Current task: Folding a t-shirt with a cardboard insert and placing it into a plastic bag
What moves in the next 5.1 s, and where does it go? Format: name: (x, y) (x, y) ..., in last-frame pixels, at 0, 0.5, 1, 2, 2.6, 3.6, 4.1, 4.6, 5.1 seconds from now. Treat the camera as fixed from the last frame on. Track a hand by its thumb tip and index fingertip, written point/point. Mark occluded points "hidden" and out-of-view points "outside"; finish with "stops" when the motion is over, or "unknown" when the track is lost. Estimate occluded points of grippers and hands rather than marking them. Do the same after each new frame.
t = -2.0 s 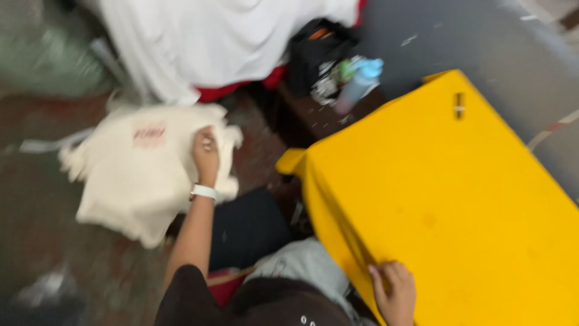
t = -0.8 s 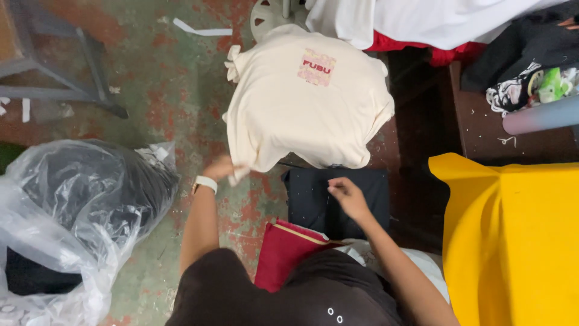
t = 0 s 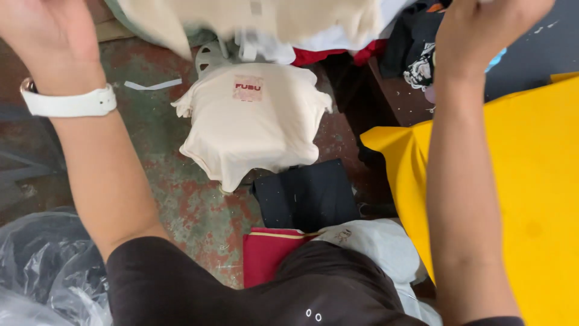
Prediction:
cream t-shirt: (262, 18) (387, 105) outside (558, 265) (558, 299) outside (575, 263) outside (556, 251)
right hand: (424, 26)/(417, 18) (499, 128)/(536, 96) outside outside outside (469, 167)/(466, 162) outside outside outside

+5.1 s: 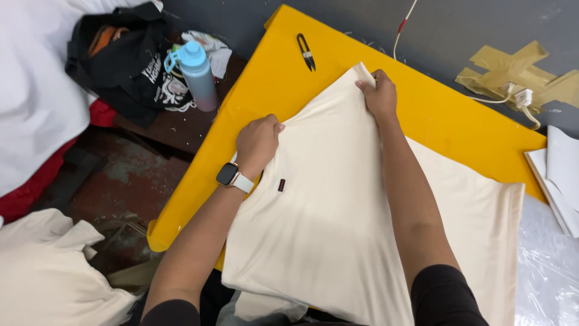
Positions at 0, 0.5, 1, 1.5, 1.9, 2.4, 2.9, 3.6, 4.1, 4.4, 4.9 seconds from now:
cream t-shirt: (366, 217) (367, 219) (371, 225) (385, 219) (393, 219) (386, 228) (393, 238) (375, 209) (371, 202) (369, 200) (373, 231)
left hand: (280, 130)/(276, 135) (275, 125)/(271, 127) (343, 113)/(347, 101) (354, 84)/(349, 77) (355, 95)/(357, 77) (246, 294)/(235, 289) (259, 230)/(254, 227) (293, 121)/(292, 121) (300, 118)/(297, 111) (287, 121)/(298, 111) (241, 203)/(235, 205)
right hand: (359, 84)/(369, 81) (366, 96)/(377, 86) (395, 107)/(400, 98) (547, 188)/(552, 191) (555, 200)/(553, 204) outside (505, 279)/(514, 267) (368, 67)/(375, 68) (341, 77)/(335, 70) (322, 86)/(322, 85) (330, 105)/(320, 106)

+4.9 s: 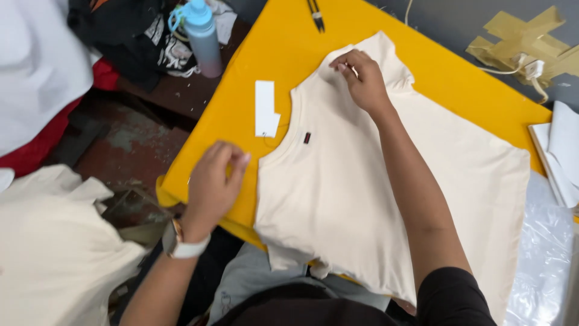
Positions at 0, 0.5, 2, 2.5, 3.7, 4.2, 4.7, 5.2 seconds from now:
cream t-shirt: (380, 186) (389, 192) (401, 199) (401, 199) (401, 199) (401, 199) (416, 181) (409, 166)
grey cardboard insert: outside outside outside outside outside (387, 202) (347, 190) (347, 190)
left hand: (251, 155)/(244, 159) (266, 244)/(248, 241) (287, 137)/(271, 123) (317, 81)/(315, 62) (435, 267)/(427, 216) (353, 236)/(355, 221) (297, 84)/(293, 82) (306, 82)/(311, 64)
right hand: (340, 64)/(330, 65) (270, 174)/(258, 167) (327, 297)/(325, 256) (330, 302)/(330, 256) (574, 312)/(567, 306) (421, 188)/(426, 160) (356, 77)/(347, 61) (316, 51)/(321, 54)

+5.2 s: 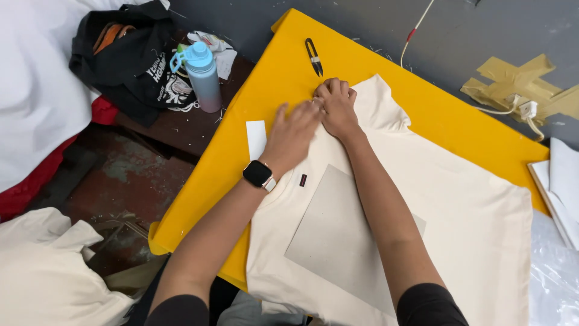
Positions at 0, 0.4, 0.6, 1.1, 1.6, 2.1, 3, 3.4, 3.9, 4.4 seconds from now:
cream t-shirt: (412, 208) (410, 206) (403, 219) stops
grey cardboard insert: (344, 240) (344, 240) (344, 240) (344, 240) (358, 235) (328, 198) (323, 198) (324, 193) (338, 175) (338, 175)
left hand: (305, 129)/(310, 112) (321, 146)/(308, 117) (321, 149)/(305, 119) (309, 149)/(299, 121) (277, 128)/(281, 110) (275, 192)/(274, 172) (267, 192)/(268, 189) (265, 191)/(266, 190) (245, 307)/(240, 304) (282, 306)/(282, 289)
right hand: (315, 96)/(319, 99) (323, 110)/(324, 107) (316, 131)/(310, 108) (317, 132)/(323, 101) (379, 203)/(388, 190) (349, 163)/(350, 150) (305, 237)/(297, 196) stops

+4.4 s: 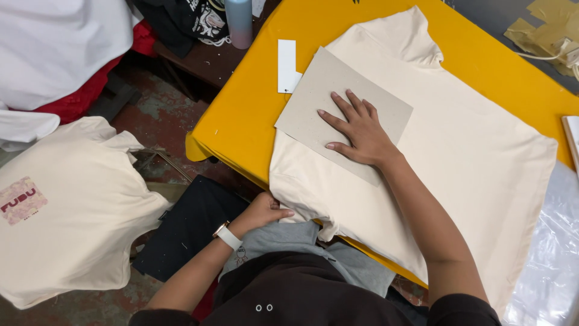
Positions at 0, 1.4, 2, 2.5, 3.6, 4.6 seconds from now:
cream t-shirt: (416, 158) (414, 141) (405, 134) (402, 130) (419, 135) (420, 137)
left hand: (295, 215)/(296, 203) (348, 80)/(331, 76) (348, 76)/(338, 79) (342, 76)/(327, 79) (357, 77)/(346, 81) (339, 65)/(344, 69)
right hand: (325, 147)/(318, 114) (406, 193)/(414, 163) (538, 228)/(544, 231) (516, 219)/(531, 219) (341, 149)/(335, 124) (322, 136)/(334, 97)

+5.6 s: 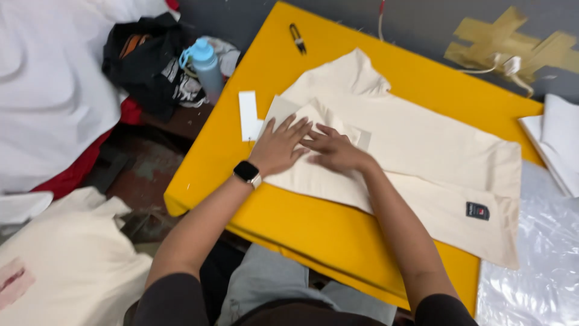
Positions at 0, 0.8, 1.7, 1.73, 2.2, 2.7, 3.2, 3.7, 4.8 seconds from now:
cream t-shirt: (394, 158) (369, 154) (376, 177) (375, 178) (380, 178) (366, 172) (361, 168) (367, 171) (371, 171)
left hand: (309, 146)/(311, 124) (304, 146)/(304, 124) (286, 84)/(286, 87) (284, 86)/(283, 90) (327, 143)/(324, 117) (330, 149)/(323, 116) (330, 149)/(321, 118) (305, 140)/(310, 130) (314, 147)/(315, 111)
right hand: (307, 156)/(302, 141) (329, 110)/(334, 103) (283, 196)/(293, 194) (283, 196)/(294, 194) (285, 208)/(295, 196) (475, 151)/(472, 148) (504, 214)/(502, 201) (388, 196)/(382, 182) (437, 187)/(438, 184)

